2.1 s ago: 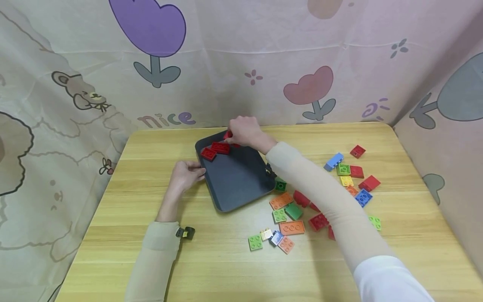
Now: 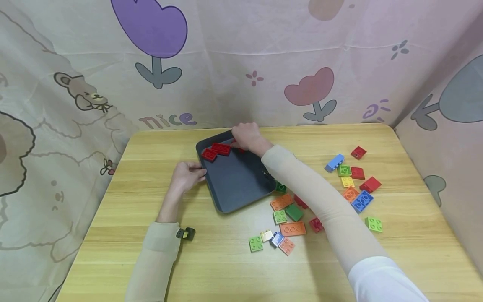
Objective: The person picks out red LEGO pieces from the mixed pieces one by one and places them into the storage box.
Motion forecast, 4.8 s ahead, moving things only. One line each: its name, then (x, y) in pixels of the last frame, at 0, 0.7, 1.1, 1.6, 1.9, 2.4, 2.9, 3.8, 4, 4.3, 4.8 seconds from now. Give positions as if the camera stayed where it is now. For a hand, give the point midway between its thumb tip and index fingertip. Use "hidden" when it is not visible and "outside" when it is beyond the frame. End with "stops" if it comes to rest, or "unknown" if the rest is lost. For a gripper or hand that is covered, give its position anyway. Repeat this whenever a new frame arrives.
right hand: (230, 144) (231, 144) (230, 142) (230, 141) (231, 142) (233, 144) (242, 145) (268, 154) (274, 158) (282, 166) (293, 182)

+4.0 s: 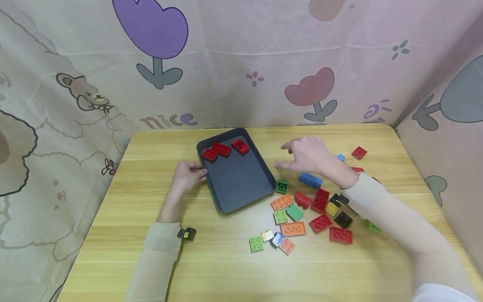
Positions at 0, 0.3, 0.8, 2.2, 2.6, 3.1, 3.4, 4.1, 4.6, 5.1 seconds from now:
red rounded LEGO brick: (303, 200) (303, 200) (303, 200) (303, 199) (303, 198) (303, 198) (304, 195) (300, 183) (292, 171) (279, 164)
right hand: (275, 158) (282, 166) (294, 183) (298, 206) (299, 207) (300, 206) (300, 204) (299, 191) (290, 179) (276, 171)

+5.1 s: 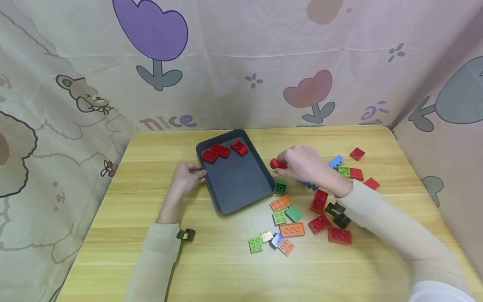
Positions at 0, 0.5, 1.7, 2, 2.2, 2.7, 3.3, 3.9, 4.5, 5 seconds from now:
red rounded LEGO brick: (278, 164) (266, 158) (236, 155) (232, 158) (228, 158) (221, 159) (216, 161) (212, 165) stops
right hand: (275, 172) (261, 166) (232, 163) (227, 164) (224, 164) (218, 165) (212, 168) stops

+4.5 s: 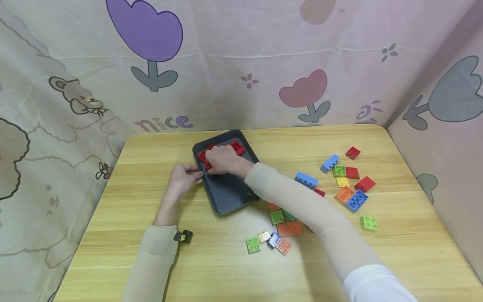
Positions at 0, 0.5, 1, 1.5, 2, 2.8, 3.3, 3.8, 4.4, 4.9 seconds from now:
right hand: (205, 171) (206, 169) (211, 167) (213, 166) (221, 163) (249, 163) (266, 167) (285, 171) (308, 160) (326, 151)

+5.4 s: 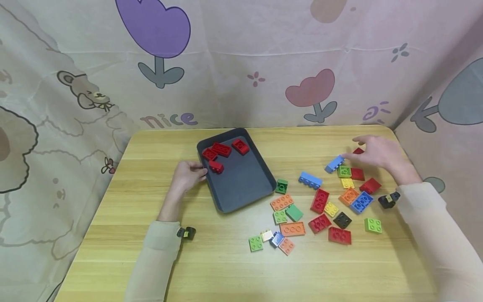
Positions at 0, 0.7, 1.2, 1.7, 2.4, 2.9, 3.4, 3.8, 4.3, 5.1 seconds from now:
small red square LEGO brick: (358, 152) (358, 153) (358, 153) (358, 152) (358, 151) (353, 147) (340, 144) (324, 143) (302, 144) (272, 146)
right hand: (346, 148) (351, 152) (353, 157) (353, 157) (353, 155) (347, 151) (333, 148) (316, 145) (294, 147) (264, 152)

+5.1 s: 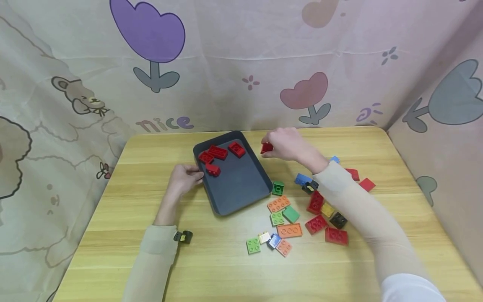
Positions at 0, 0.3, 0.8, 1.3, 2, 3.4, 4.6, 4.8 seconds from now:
small red square LEGO brick: (267, 148) (258, 151) (243, 154) (234, 160) (227, 164) stops
right hand: (259, 154) (249, 157) (236, 160) (226, 165) (221, 169) (222, 160) (257, 153) (266, 152)

